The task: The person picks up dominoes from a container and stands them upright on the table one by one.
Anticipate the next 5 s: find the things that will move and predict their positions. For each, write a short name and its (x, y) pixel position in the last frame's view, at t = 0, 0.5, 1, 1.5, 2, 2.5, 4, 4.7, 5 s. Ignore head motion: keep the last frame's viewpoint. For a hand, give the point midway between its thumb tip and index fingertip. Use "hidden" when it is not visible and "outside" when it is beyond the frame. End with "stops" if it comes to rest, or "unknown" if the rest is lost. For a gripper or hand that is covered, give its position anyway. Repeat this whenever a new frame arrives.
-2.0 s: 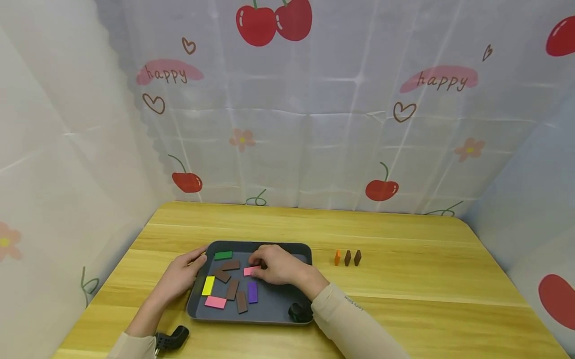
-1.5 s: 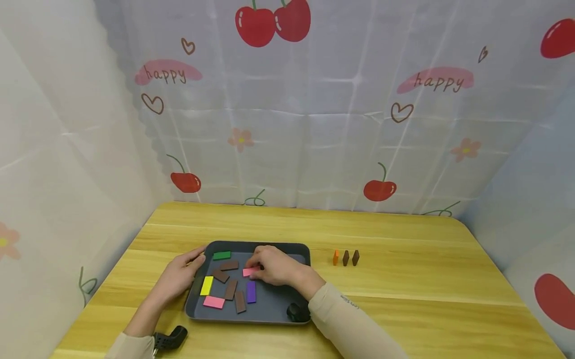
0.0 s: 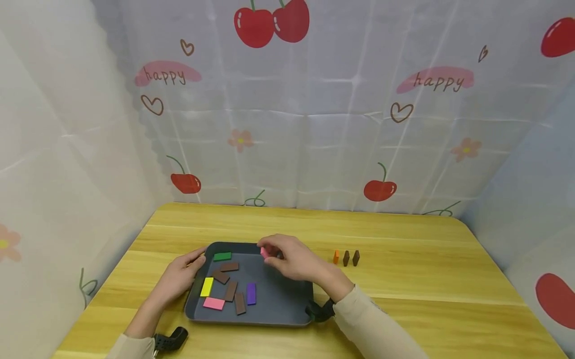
pink domino: (264, 252) (288, 257) (311, 262) (335, 261) (362, 255) (369, 256) (367, 259) stops
right hand: (263, 255) (285, 259) (309, 264) (333, 264) (361, 256) (370, 256) stops

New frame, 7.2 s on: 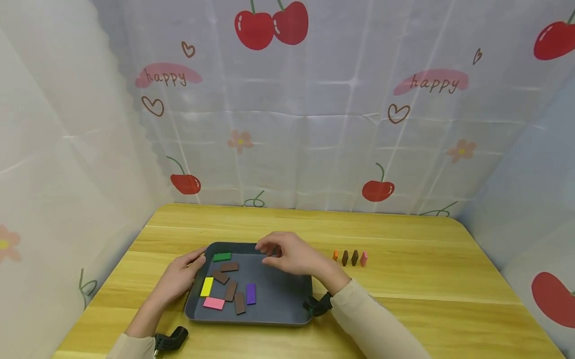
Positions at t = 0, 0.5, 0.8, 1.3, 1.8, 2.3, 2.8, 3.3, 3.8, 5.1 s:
purple domino: (251, 293) (251, 293) (251, 293) (252, 294) (254, 295) (255, 289) (262, 281) (281, 278) (302, 271) (375, 259)
right hand: (262, 256) (251, 274) (249, 287) (251, 299) (252, 301) (255, 292) (262, 283) (281, 281) (303, 275) (374, 257)

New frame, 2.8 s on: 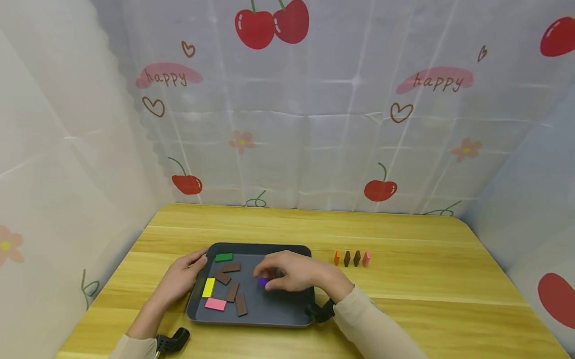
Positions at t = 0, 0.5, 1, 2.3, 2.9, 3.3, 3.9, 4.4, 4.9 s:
purple domino: (263, 282) (283, 279) (303, 272) (377, 260) stops
right hand: (263, 284) (282, 282) (305, 277) (377, 258) (380, 255) (377, 257) (378, 257) (376, 256) (369, 247)

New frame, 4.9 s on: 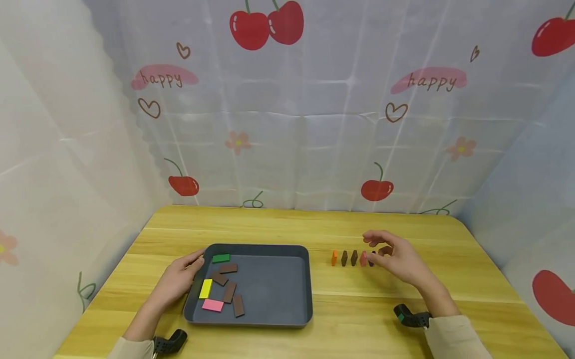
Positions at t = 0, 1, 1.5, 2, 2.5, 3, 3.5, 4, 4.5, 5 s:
brown domino: (238, 305) (238, 305) (238, 305) (238, 305) (238, 305) (240, 306) (245, 303) (245, 304) (246, 297) (265, 283)
right hand: (365, 247) (290, 261) (261, 271) (243, 286) (238, 299) (239, 307) (244, 309) (244, 310) (245, 303) (266, 288)

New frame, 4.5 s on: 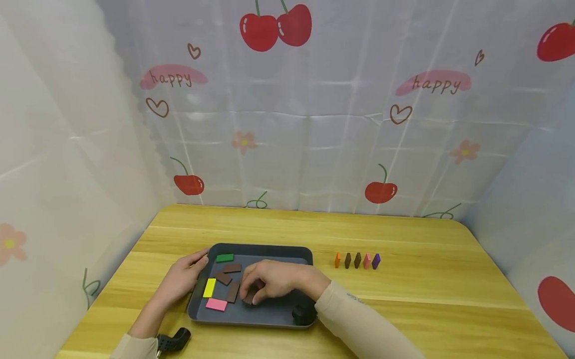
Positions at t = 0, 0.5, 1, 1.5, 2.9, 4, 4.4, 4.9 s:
brown domino: (250, 296) (270, 281) (303, 270) (340, 272) (387, 259) stops
right hand: (249, 302) (270, 286) (303, 276) (338, 274) (388, 255) (389, 256) (389, 251) (349, 257)

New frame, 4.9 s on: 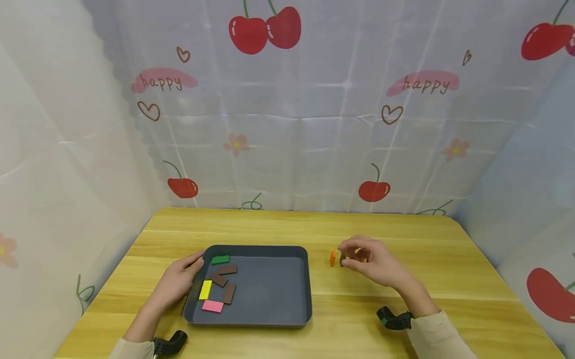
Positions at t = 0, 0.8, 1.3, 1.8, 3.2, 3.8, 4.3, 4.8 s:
brown domino: (227, 269) (227, 269) (227, 269) (227, 269) (227, 271) (232, 265) (254, 261) (277, 264)
right hand: (343, 257) (271, 266) (246, 261) (228, 262) (227, 272) (231, 268) (253, 263) (275, 270)

